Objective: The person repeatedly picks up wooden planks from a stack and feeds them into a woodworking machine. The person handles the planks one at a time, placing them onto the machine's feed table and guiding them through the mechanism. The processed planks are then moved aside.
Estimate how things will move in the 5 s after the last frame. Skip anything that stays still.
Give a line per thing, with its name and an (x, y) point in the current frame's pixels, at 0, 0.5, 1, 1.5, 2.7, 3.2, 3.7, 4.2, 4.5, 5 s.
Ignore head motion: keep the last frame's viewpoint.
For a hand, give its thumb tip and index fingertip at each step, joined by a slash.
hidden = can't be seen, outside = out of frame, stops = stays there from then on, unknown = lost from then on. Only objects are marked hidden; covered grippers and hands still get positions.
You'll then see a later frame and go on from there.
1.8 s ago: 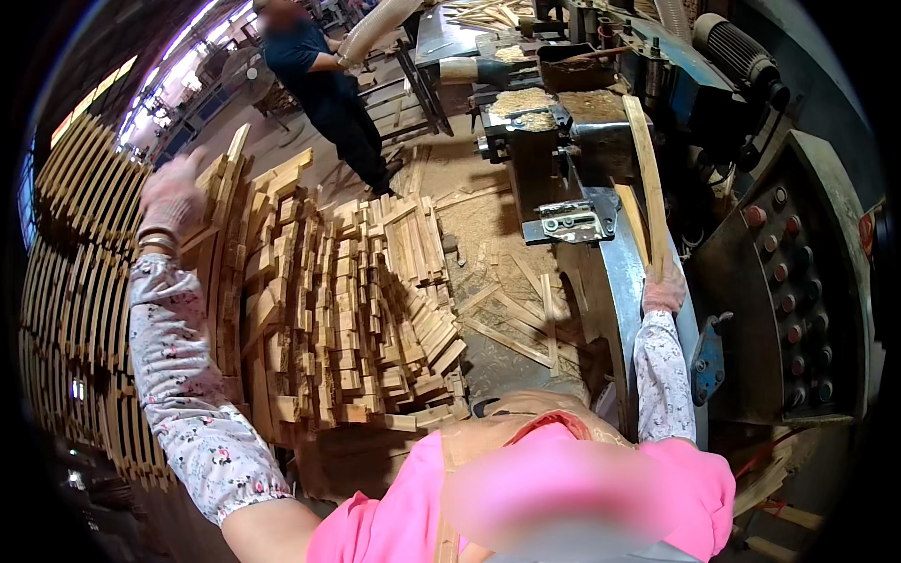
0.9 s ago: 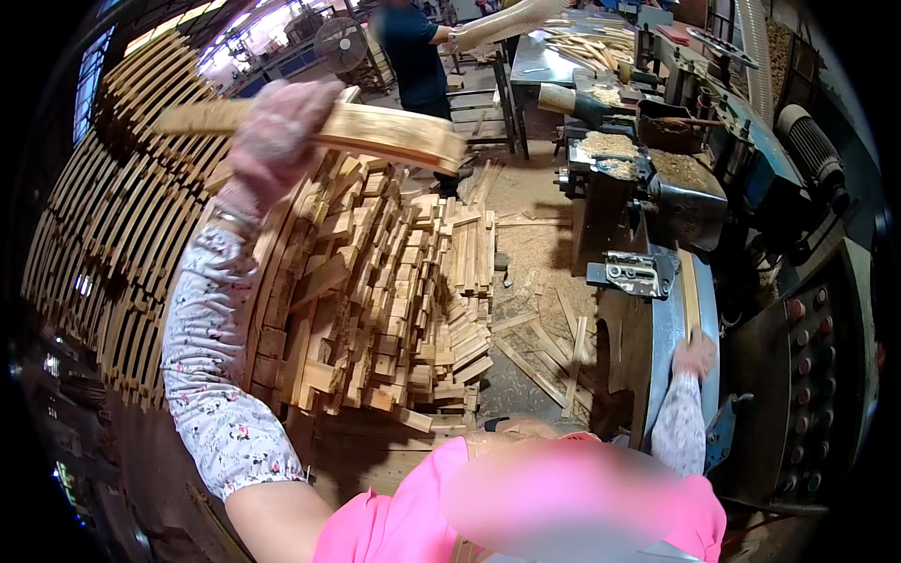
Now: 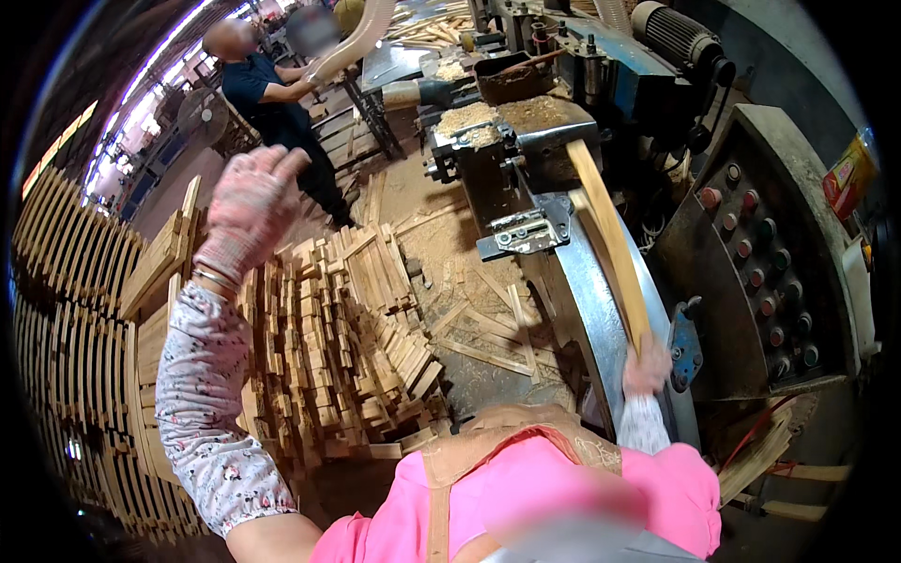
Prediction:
wooden plank: (612, 239) (609, 272) (600, 244) (583, 222) hidden hidden hidden hidden hidden hidden
wooden plank: (155, 273) (158, 255) (142, 229) (404, 156) (623, 291) (601, 242) (581, 216) hidden hidden hidden
wooden plank: (148, 259) (148, 259) (148, 259) (148, 259) (169, 232) (151, 212) (371, 180) (608, 292) (585, 184) (622, 317)
wooden plank: (177, 281) (177, 281) (177, 281) (177, 281) (177, 281) (177, 281) (177, 281) (177, 281) (177, 281) (179, 247)
left hand: (285, 206)/(299, 154) (151, 289)/(150, 251) (141, 235)/(132, 198) (465, 249)/(486, 227) (164, 284)/(149, 235) (151, 241)/(137, 210) (478, 288)/(467, 254) (426, 253)/(447, 214) (285, 160)/(282, 125) (189, 266)/(181, 246)
right hand: (632, 350)/(647, 332) (632, 368)/(647, 346) (620, 305)/(631, 292) (489, 307)/(503, 246) (641, 408)/(657, 387) (620, 301)/(632, 282) (474, 306)/(493, 239) (635, 381)/(655, 356) (616, 268)/(633, 244) (643, 405)/(657, 389)

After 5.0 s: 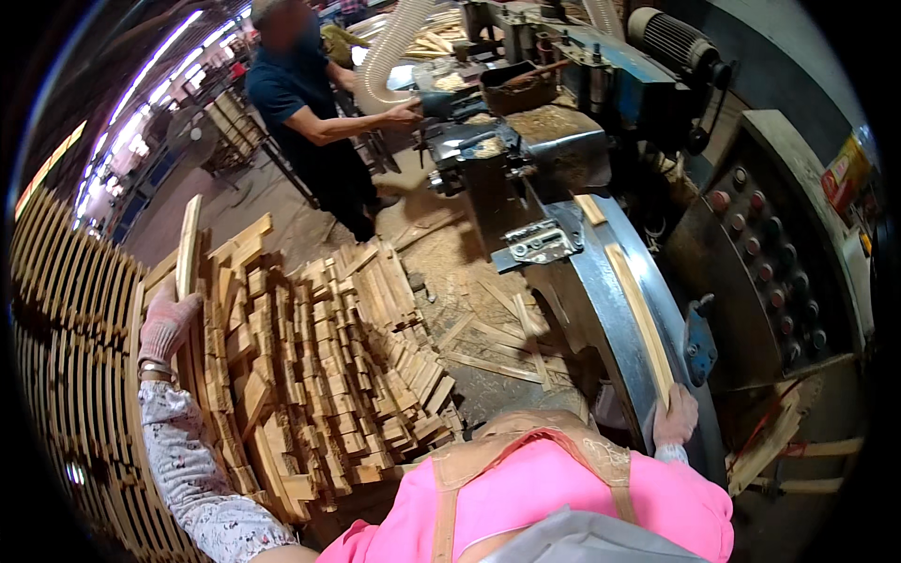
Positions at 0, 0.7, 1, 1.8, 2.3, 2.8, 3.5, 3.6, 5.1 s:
wooden plank: (642, 321) (651, 243) (651, 243) hidden hidden hidden hidden hidden hidden
wooden plank: (186, 274) (382, 246) (615, 300) (589, 224) (625, 261) (609, 217) hidden hidden hidden
pair of wooden planks: (134, 404) (134, 404) (134, 404) (116, 359) (130, 368) (117, 315) (638, 307) (637, 305) (639, 319)
left hand: (197, 295)/(186, 273) (530, 279)/(526, 269) (573, 313)/(598, 294) (131, 335)/(111, 318) (152, 416)/(146, 415) (135, 375)/(112, 352) (445, 246)/(468, 194) (429, 242)/(448, 191) (179, 227)/(170, 219)
right hand: (664, 403)/(675, 386) (545, 320)/(552, 275) (647, 406)/(665, 380) (641, 317)/(652, 295) (664, 333)/(673, 326) (588, 234)/(590, 219) (658, 391)/(671, 366) (657, 383)/(671, 358) (662, 396)/(673, 381)

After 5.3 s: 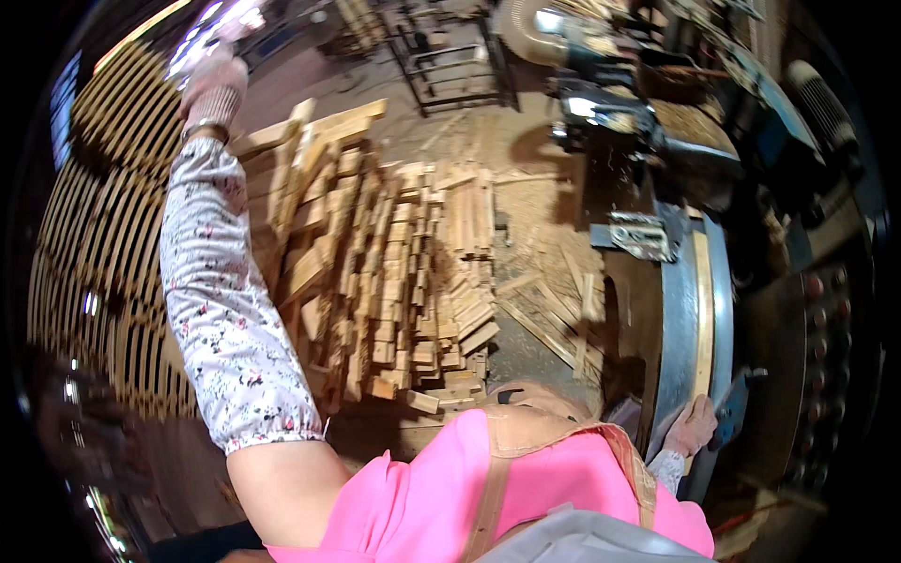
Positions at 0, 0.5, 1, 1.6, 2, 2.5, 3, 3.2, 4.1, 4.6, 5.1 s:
pair of wooden planks: (703, 312) (698, 235) (707, 231) hidden hidden hidden hidden hidden hidden hidden hidden
wooden plank: hidden (261, 41) (634, 246) (701, 205) (685, 225) (700, 260) (764, 286) (764, 286) hidden hidden hidden
wooden plank: hidden hidden hidden (177, 397) (226, 386) (215, 395) (364, 229) (579, 70) (722, 204) (701, 308) (699, 251)
wooden plank: hidden hidden hidden hidden (234, 350) hidden hidden hidden hidden (219, 371) (208, 324)
left hand: (228, 69)/(218, 64) (144, 40)/(158, 21) (582, 64)/(564, 48) (285, 111)/(261, 91) (174, 355)/(165, 361) (193, 384)/(189, 372) (372, 118)/(333, 102) (534, 81)/(472, 42) (259, 95)/(239, 64) (197, 391)/(179, 359) (198, 305)/(188, 273)
right hand: (692, 403)/(704, 392) (685, 255)/(694, 244) (658, 370)/(690, 346) (705, 299)/(732, 289) (698, 338)/(711, 322) (698, 331)/(699, 329) (515, 287)/(526, 221) (535, 269)/(583, 208) (706, 303)/(713, 299) (688, 413)/(705, 397) (695, 300)/(699, 293)

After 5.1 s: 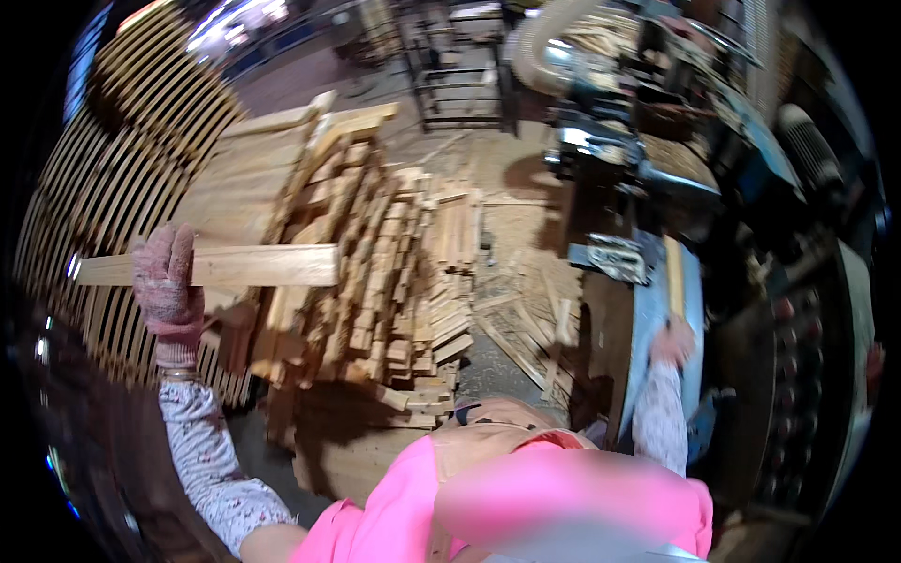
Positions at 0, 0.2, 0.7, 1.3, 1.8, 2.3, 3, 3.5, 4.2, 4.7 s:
wooden plank: (211, 266) (345, 184) (655, 381) (682, 278) (677, 309) (683, 285) hidden hidden hidden hidden
wooden plank: (201, 297) (201, 297) (201, 297) (201, 297) (198, 300) (415, 165) (704, 301) (678, 313) (680, 277) (658, 261)
wooden plank: hidden hidden hidden (213, 273) (213, 273) (213, 273) (213, 273) (218, 274) (264, 284) (565, 215)
left hand: (197, 257)/(196, 222) (364, 199)/(396, 171) (502, 225)/(536, 191) (193, 236)/(202, 205) (193, 300)/(185, 265) (463, 242)/(480, 226) (505, 269)/(539, 229) (185, 277)/(191, 240) (220, 229)/(218, 204) (499, 203)/(526, 185)
right hand: (667, 325)/(672, 319) (562, 297)/(577, 257) (629, 468)/(653, 453) (657, 375)/(681, 361) (658, 391)/(676, 376) (552, 321)/(562, 278) (662, 393)/(686, 385) (660, 403)/(677, 388) (657, 290)/(666, 278) (576, 362)/(612, 323)

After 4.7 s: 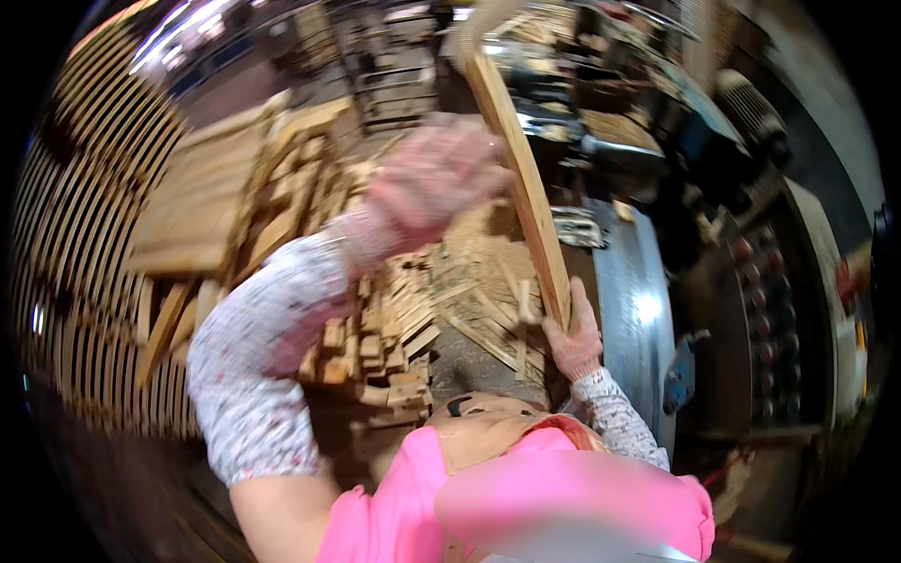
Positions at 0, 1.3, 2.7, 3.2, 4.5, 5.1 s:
wooden plank: (528, 190) (638, 276) hidden hidden hidden hidden
wooden plank: (176, 262) hidden (663, 243) (648, 169) (644, 229) hidden
wooden plank: hidden hidden (191, 210) (201, 225) (503, 137) (653, 213)
left hand: (471, 173)/(495, 156) (222, 188)/(217, 149) (302, 157)/(323, 113) (178, 208)/(176, 176) (526, 214)/(547, 202) (356, 134)/(382, 93)
right hand: (554, 326)/(584, 284) (634, 356)/(644, 345) (640, 345)/(662, 327) (639, 243)/(652, 239) (530, 307)/(557, 263) (641, 306)/(658, 295)

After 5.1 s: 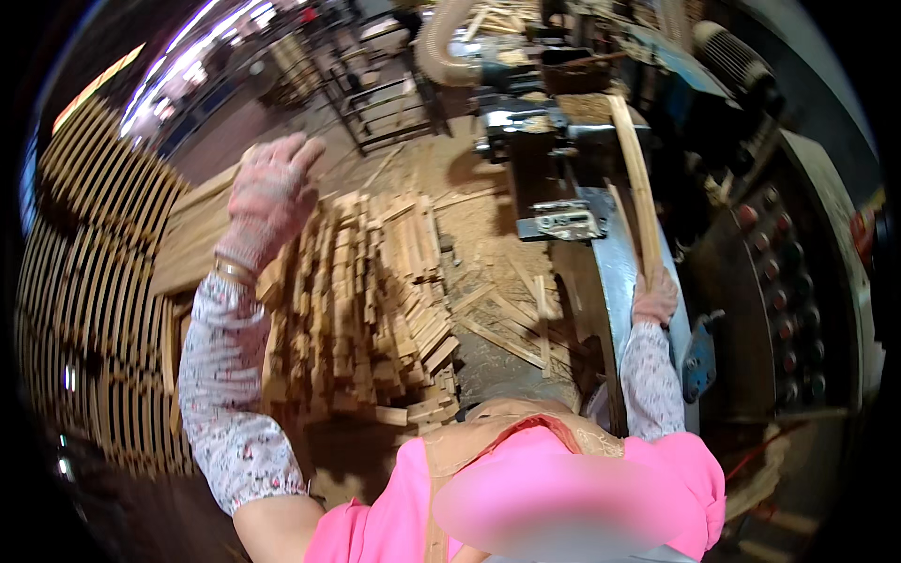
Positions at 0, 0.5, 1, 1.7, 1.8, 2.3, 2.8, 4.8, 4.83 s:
wooden plank: (638, 183) (642, 288) (632, 232) (619, 186) hidden hidden hidden hidden hidden
wooden plank: (186, 279) (194, 282) (224, 211) (650, 312) (652, 246) (639, 269) (636, 250) hidden hidden
wooden plank: hidden hidden hidden (198, 262) (198, 262) (203, 253) (198, 232) (636, 242) (634, 239)
wooden plank: hidden hidden hidden hidden hidden (206, 217) (206, 217) (102, 140) (100, 155)
left hand: (300, 192)/(311, 146) (180, 309)/(178, 265) (226, 210)/(235, 170) (379, 193)/(396, 150) (358, 191)/(374, 147) (192, 249)/(194, 226) (186, 254)/(185, 209) (125, 135)/(98, 107) (101, 122)/(70, 96)
right hand: (644, 283)/(660, 268) (652, 399)/(670, 380) (637, 283)/(647, 270) (649, 390)/(666, 370) (651, 348)/(669, 329) (655, 361)/(670, 342) (646, 323)/(653, 312) (647, 316)/(658, 299) (645, 304)/(656, 288)

